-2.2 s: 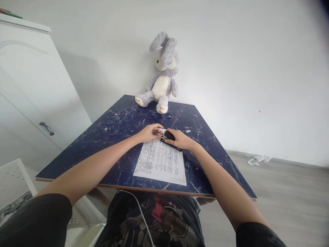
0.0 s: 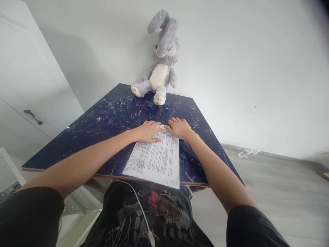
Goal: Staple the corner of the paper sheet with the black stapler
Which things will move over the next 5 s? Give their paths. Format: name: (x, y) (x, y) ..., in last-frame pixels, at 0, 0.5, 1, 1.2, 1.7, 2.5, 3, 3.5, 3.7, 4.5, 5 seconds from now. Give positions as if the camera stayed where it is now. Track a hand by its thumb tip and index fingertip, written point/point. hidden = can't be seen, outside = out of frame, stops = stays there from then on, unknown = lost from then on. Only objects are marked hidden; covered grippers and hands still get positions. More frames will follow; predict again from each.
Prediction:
black stapler: (184, 122) (188, 118) (163, 130) (179, 136) (191, 138) (131, 125) (145, 123) (168, 129) (167, 129) (167, 128) (163, 122)
printed paper sheet: (155, 155) (156, 153) (157, 154) (175, 157) (188, 156) (124, 146) (141, 145) (163, 150) (160, 148) stops
left hand: (161, 142)/(165, 132) (161, 140)/(164, 133) (150, 119)/(153, 121) (152, 121)/(154, 123) (141, 110)/(144, 114) (110, 93)/(116, 96) (135, 105)/(138, 108) (154, 129)/(157, 126) (153, 128)/(157, 125) (148, 122)/(154, 122) (149, 111)/(150, 116)
right hand: (165, 126)/(168, 126) (184, 118)/(188, 117) (161, 128)/(163, 127) (175, 132)/(178, 132) (186, 126)/(184, 122) (133, 112)/(127, 107) (146, 133)/(144, 126) (171, 135)/(166, 130) (170, 134)/(163, 127) (174, 133)/(165, 124) (169, 126)/(160, 118)

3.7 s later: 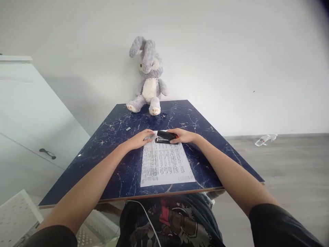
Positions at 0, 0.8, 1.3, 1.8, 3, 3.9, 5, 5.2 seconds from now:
black stapler: (167, 137) (167, 137) (162, 131) (157, 135) (161, 140) (161, 140) (163, 137) (163, 137)
small strip of staples: hidden hidden hidden hidden (164, 127) (173, 123) (184, 121) (184, 121)
left hand: (153, 139)/(157, 135) (148, 135)/(154, 133) (146, 125)/(148, 129) (152, 132)/(152, 132) (142, 123)/(143, 127) (140, 127)/(141, 127) (156, 138)/(156, 137) (155, 139)/(157, 138)
right hand: (170, 142)/(163, 137) (173, 140)/(163, 134) (167, 134)/(157, 128) (162, 137)/(152, 138) (167, 127)/(164, 127) (175, 125)/(173, 125) (165, 141)/(164, 138) (165, 141)/(164, 138)

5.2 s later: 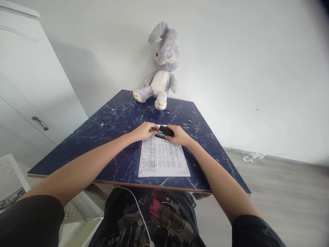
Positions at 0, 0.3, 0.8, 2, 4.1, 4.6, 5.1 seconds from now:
black stapler: (165, 132) (165, 132) (167, 133) (182, 130) (186, 136) (142, 132) (140, 131)
printed paper sheet: (163, 152) (163, 152) (163, 152) (162, 151) (183, 154) (141, 154) (164, 150)
left hand: (157, 132)/(159, 132) (157, 134)/(159, 133) (158, 140)/(160, 130) (159, 137)/(161, 131) (139, 113)/(142, 115) (128, 105)/(131, 109) (127, 106)/(131, 109)
right hand: (166, 137)/(166, 133) (166, 137)/(165, 133) (166, 139)/(164, 133) (179, 130)/(177, 128) (176, 122)/(181, 118) (135, 117)/(139, 113) (136, 129)/(135, 126)

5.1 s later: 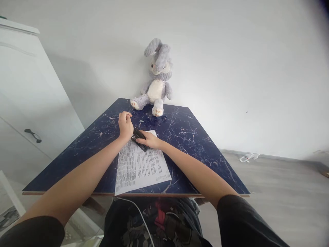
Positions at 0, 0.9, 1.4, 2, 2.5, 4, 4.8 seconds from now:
black stapler: (140, 139) (168, 141) (167, 141) (164, 135) (161, 132) (166, 144) (166, 144)
left hand: (127, 115)/(131, 118) (155, 140)/(157, 137) (152, 130)/(155, 131) (148, 121)/(151, 125) (156, 129)/(157, 132) (142, 127)/(142, 120) (141, 124)/(143, 125)
right hand: (136, 138)/(135, 134) (167, 140)/(169, 141) (175, 145)/(167, 137) (164, 137)/(164, 134) (167, 135)/(158, 134) (184, 132)/(186, 132) (183, 131)/(181, 130)

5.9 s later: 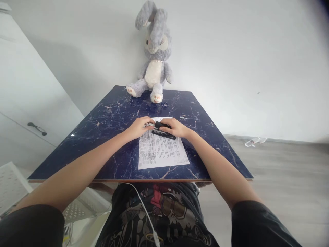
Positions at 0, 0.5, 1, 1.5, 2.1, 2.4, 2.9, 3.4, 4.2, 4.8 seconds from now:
black stapler: (163, 130) (164, 129) (164, 129) (161, 131) (156, 134) (157, 135) (180, 124) (175, 127) (173, 129) (171, 129)
printed paper sheet: (161, 144) (161, 144) (161, 144) (161, 144) (161, 144) (156, 146) (155, 145) (148, 148) (144, 148) (146, 149)
left hand: (153, 126)/(155, 125) (155, 129)/(156, 129) (149, 132)/(154, 128) (158, 139)/(157, 126) (148, 114)/(151, 116) (149, 122)/(149, 118) (150, 124)/(154, 120) (158, 137)/(163, 127) (156, 132)/(160, 130) (164, 143)/(169, 132)
right hand: (159, 128)/(163, 129) (160, 128)/(164, 129) (161, 127)/(164, 129) (158, 129)/(159, 132) (153, 135)/(153, 130) (155, 138)/(154, 132) (177, 127)/(177, 124) (172, 130)/(172, 128) (170, 134)/(171, 131) (167, 135)/(168, 132)

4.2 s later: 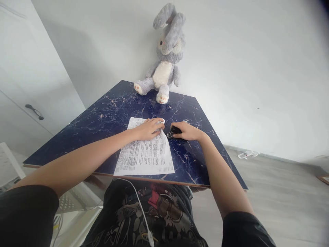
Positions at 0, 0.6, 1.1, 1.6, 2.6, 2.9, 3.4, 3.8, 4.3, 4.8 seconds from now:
black stapler: (176, 132) (173, 131) (168, 134) (186, 132) (188, 141) (189, 141) (177, 136) (174, 135) (174, 135) (177, 134)
printed paper sheet: (147, 146) (147, 147) (148, 150) (149, 148) (173, 151) (174, 151) (171, 150) stops
left hand: (160, 132)/(163, 131) (166, 144)/(172, 134) (167, 144)/(172, 134) (166, 144)/(170, 131) (160, 133)/(164, 131) (161, 134)/(164, 132) (159, 133)/(163, 131) (159, 127)/(163, 124) (161, 133)/(169, 123) (147, 116)/(154, 116)
right hand: (173, 136)/(174, 133) (170, 136)/(172, 134) (164, 129)/(166, 132) (181, 134)/(183, 131) (181, 137)/(182, 135) (198, 153)/(187, 138) (183, 141)/(175, 134) (182, 142)/(173, 135) (175, 138)/(173, 135) (182, 123)/(180, 119)

